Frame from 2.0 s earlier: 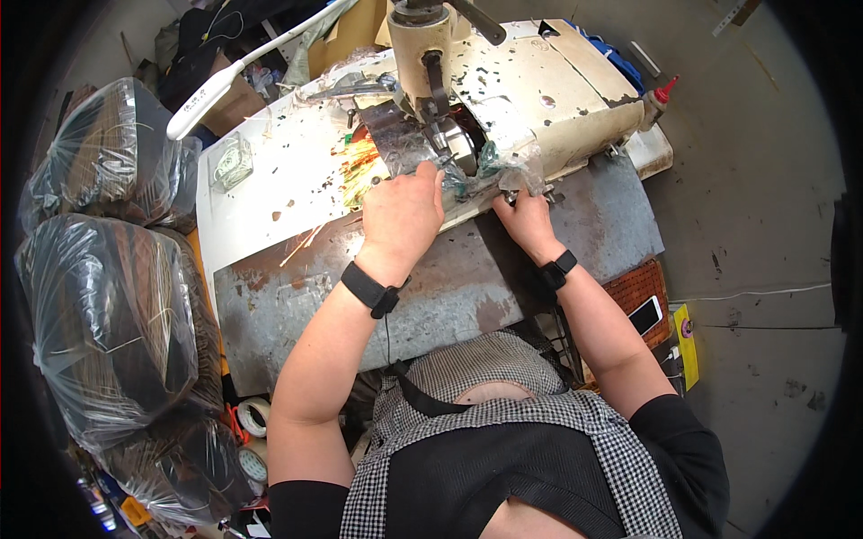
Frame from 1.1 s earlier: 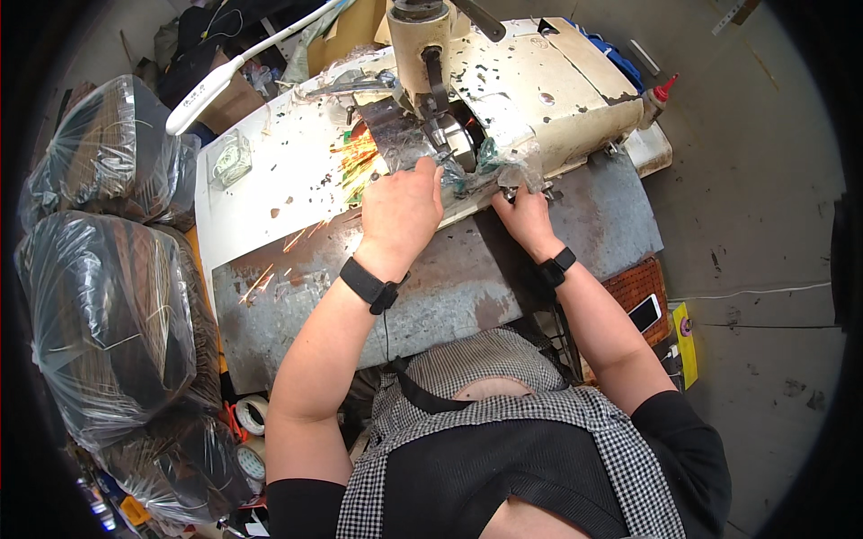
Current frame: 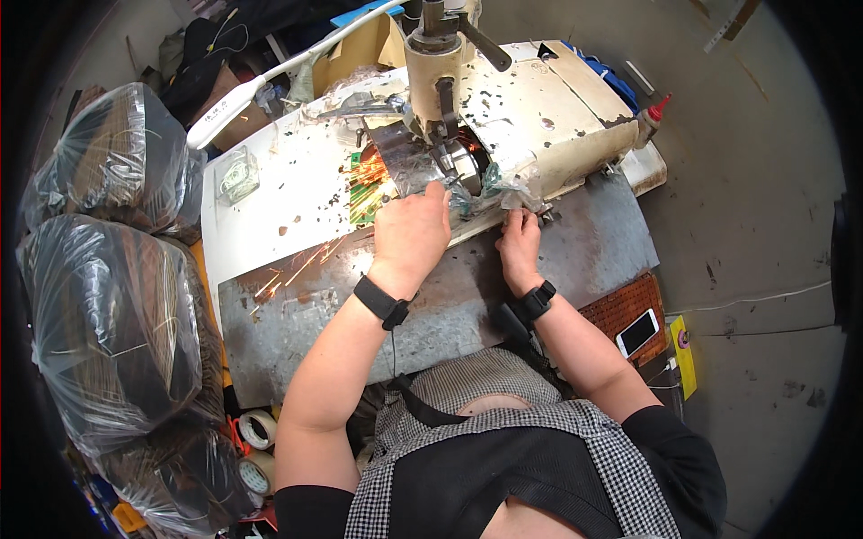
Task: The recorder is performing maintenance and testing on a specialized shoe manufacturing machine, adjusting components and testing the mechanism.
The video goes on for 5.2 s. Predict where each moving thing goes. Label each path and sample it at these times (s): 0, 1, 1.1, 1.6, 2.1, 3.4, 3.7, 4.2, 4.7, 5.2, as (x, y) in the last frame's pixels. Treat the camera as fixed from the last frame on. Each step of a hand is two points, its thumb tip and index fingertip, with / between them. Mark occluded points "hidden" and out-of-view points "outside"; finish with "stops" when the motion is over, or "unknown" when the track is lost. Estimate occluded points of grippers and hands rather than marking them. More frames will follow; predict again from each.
thin metal sharpening rod: (452, 182) (337, 279) (303, 296) (245, 399) hidden hidden hidden hidden hidden hidden
left hand: (448, 198)/(431, 206) (329, 289)/(325, 304) (296, 309)/(294, 324) (241, 404)/(246, 423) (291, 442)/(287, 436) (271, 490)/(268, 487) (248, 497)/(242, 496) unknown
right hand: (512, 208)/(510, 211) (627, 172)/(611, 184) (620, 166)/(608, 175) (629, 159)/(613, 174) (571, 191)/(567, 195) (549, 200)/(553, 189) (548, 203)/(553, 189) (539, 209)/(544, 193) (555, 218)/(558, 192) (557, 213)/(561, 192)

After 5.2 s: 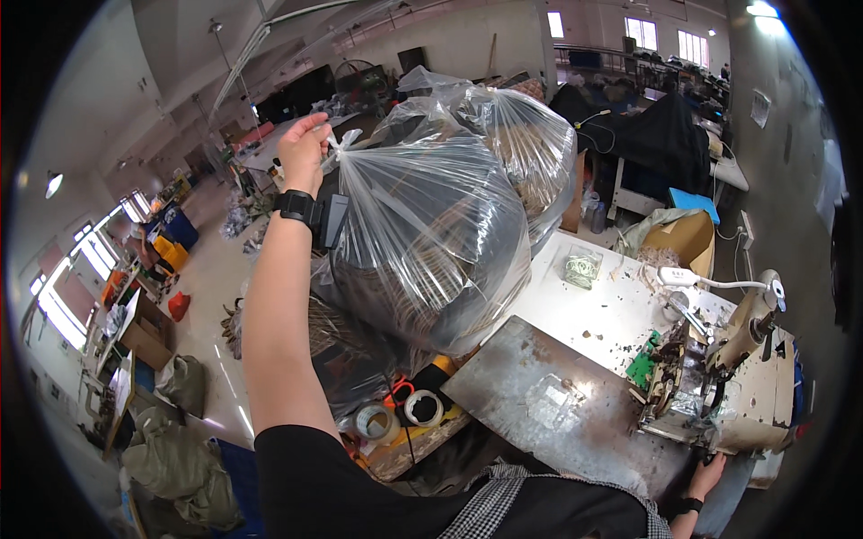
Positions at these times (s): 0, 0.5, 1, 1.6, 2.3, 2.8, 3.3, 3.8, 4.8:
large clear plastic bag of stacked soles: (425, 232) (430, 242) (422, 241) (423, 242) (406, 236) (391, 237) (380, 234) (365, 226) (373, 226)
left hand: (329, 126)/(326, 118) (337, 133)/(341, 123) (355, 169)/(335, 172) (321, 143)/(322, 146) (326, 178)/(322, 182) (308, 175)/(307, 180) (304, 170)/(306, 173) (285, 168)/(285, 167) (303, 169)/(302, 170)
right hand: (703, 463)/(717, 451) (706, 470)/(724, 452) (724, 456)/(725, 457) (708, 448)/(706, 452) (704, 468)/(717, 457) (692, 456)/(708, 452) (705, 459)/(712, 457) (699, 455)/(708, 451) (698, 463)/(711, 458)

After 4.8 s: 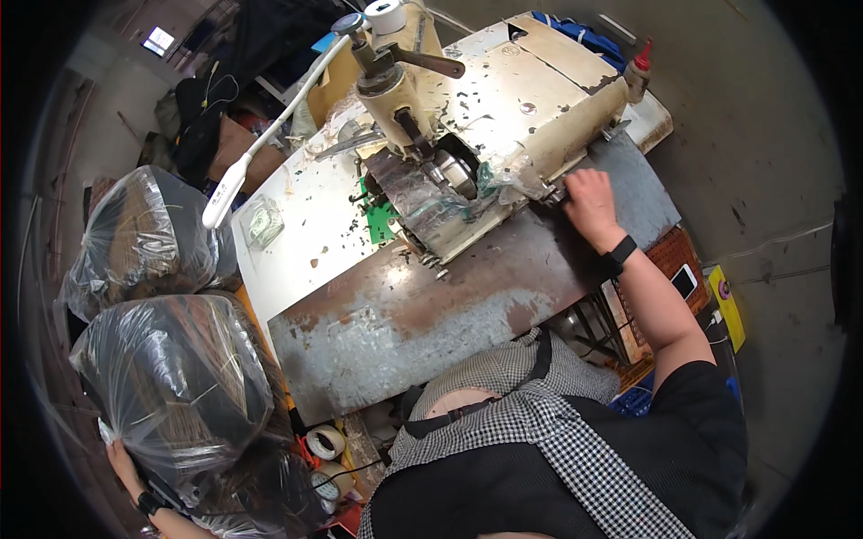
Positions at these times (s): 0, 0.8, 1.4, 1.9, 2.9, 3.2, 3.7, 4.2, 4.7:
left hand: (115, 438)/(117, 435) (108, 449)/(99, 442) (186, 448)/(171, 428) (218, 449)/(204, 428) (261, 454)/(247, 436) (267, 444)/(255, 427) (285, 433)/(277, 418) (318, 394)/(313, 381) (358, 376)/(353, 364)
right hand: (560, 203)/(567, 186) (546, 211)/(555, 194) (558, 190)/(570, 179) (544, 205)/(554, 185) (557, 200)/(563, 183) (531, 209)/(546, 179) (559, 198)/(557, 176) (549, 194)/(554, 188) (563, 202)/(558, 183)

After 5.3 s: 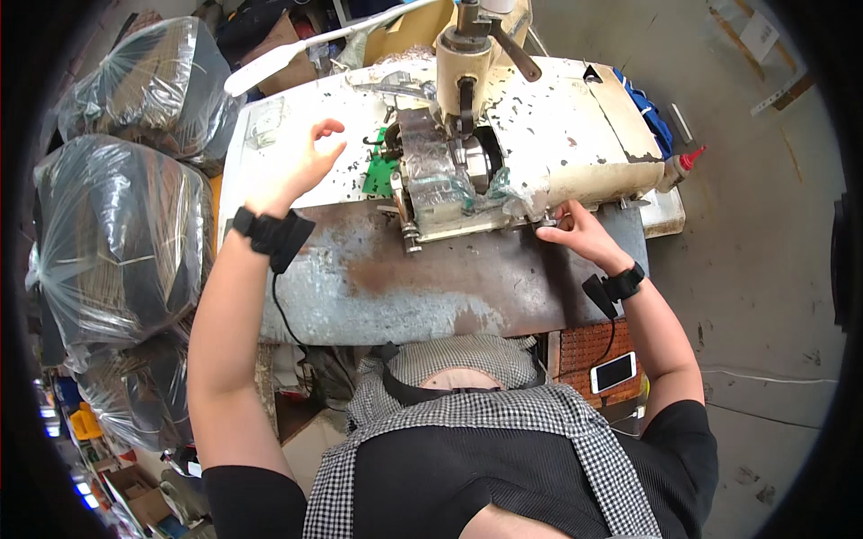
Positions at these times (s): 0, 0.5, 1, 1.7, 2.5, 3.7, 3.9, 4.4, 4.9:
slotted metal guide arm: (398, 89) (396, 97) (418, 115) (418, 121) (423, 130) (450, 128) stops
left hand: (338, 147)/(336, 131) (363, 111)/(371, 91) (403, 167)/(409, 154) (408, 168)/(404, 150) (399, 159)/(392, 153) (403, 204)/(398, 202) (425, 248)/(424, 252) (406, 223)/(402, 221) (423, 166)/(410, 172)
right hand: (540, 232)/(557, 218) (548, 246)/(555, 228) (545, 246)/(560, 230) (538, 247)/(560, 222) (474, 93)/(464, 79) (429, 254)/(441, 272) (428, 251)/(429, 273) (425, 255)/(436, 276) (448, 267)/(458, 266)

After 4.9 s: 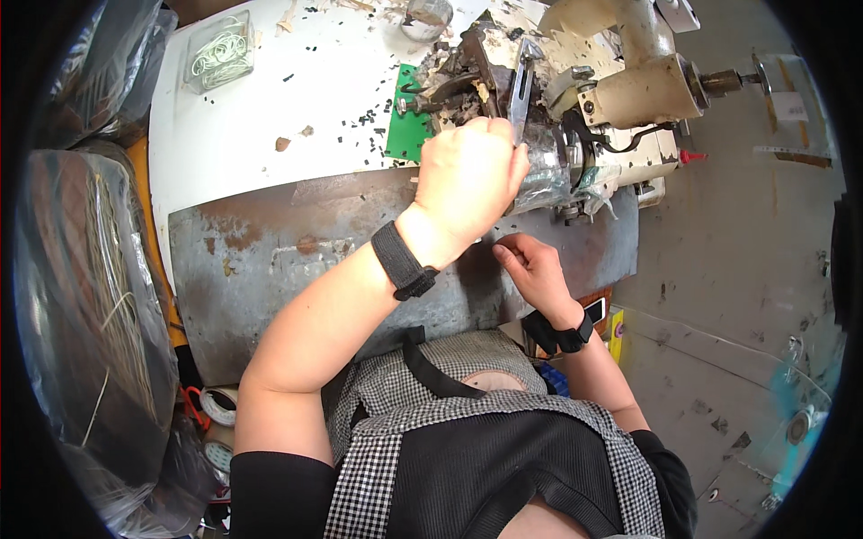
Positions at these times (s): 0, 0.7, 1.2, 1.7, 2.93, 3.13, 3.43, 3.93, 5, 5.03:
slotted metal guide arm: (520, 89) (524, 92) (524, 92) (524, 92) (516, 89) (502, 92) (491, 89) stops
left hand: (520, 151)/(498, 154) (424, 117)/(418, 127) (426, 95)/(422, 112) (416, 103)/(416, 112) (516, 150)/(522, 121) (509, 146)/(511, 113) (502, 143)/(506, 119) (500, 141)/(505, 118) (437, 229)/(429, 237) (438, 231)/(431, 238)
right hand: (497, 252)/(501, 248) (481, 261)/(488, 252) (469, 261)/(480, 252) (468, 262)/(477, 255) (627, 130)/(626, 118) (599, 93)/(592, 74) (562, 70)/(557, 46) (580, 38)/(555, 37) (614, 185)/(615, 181) (620, 188)/(621, 185)

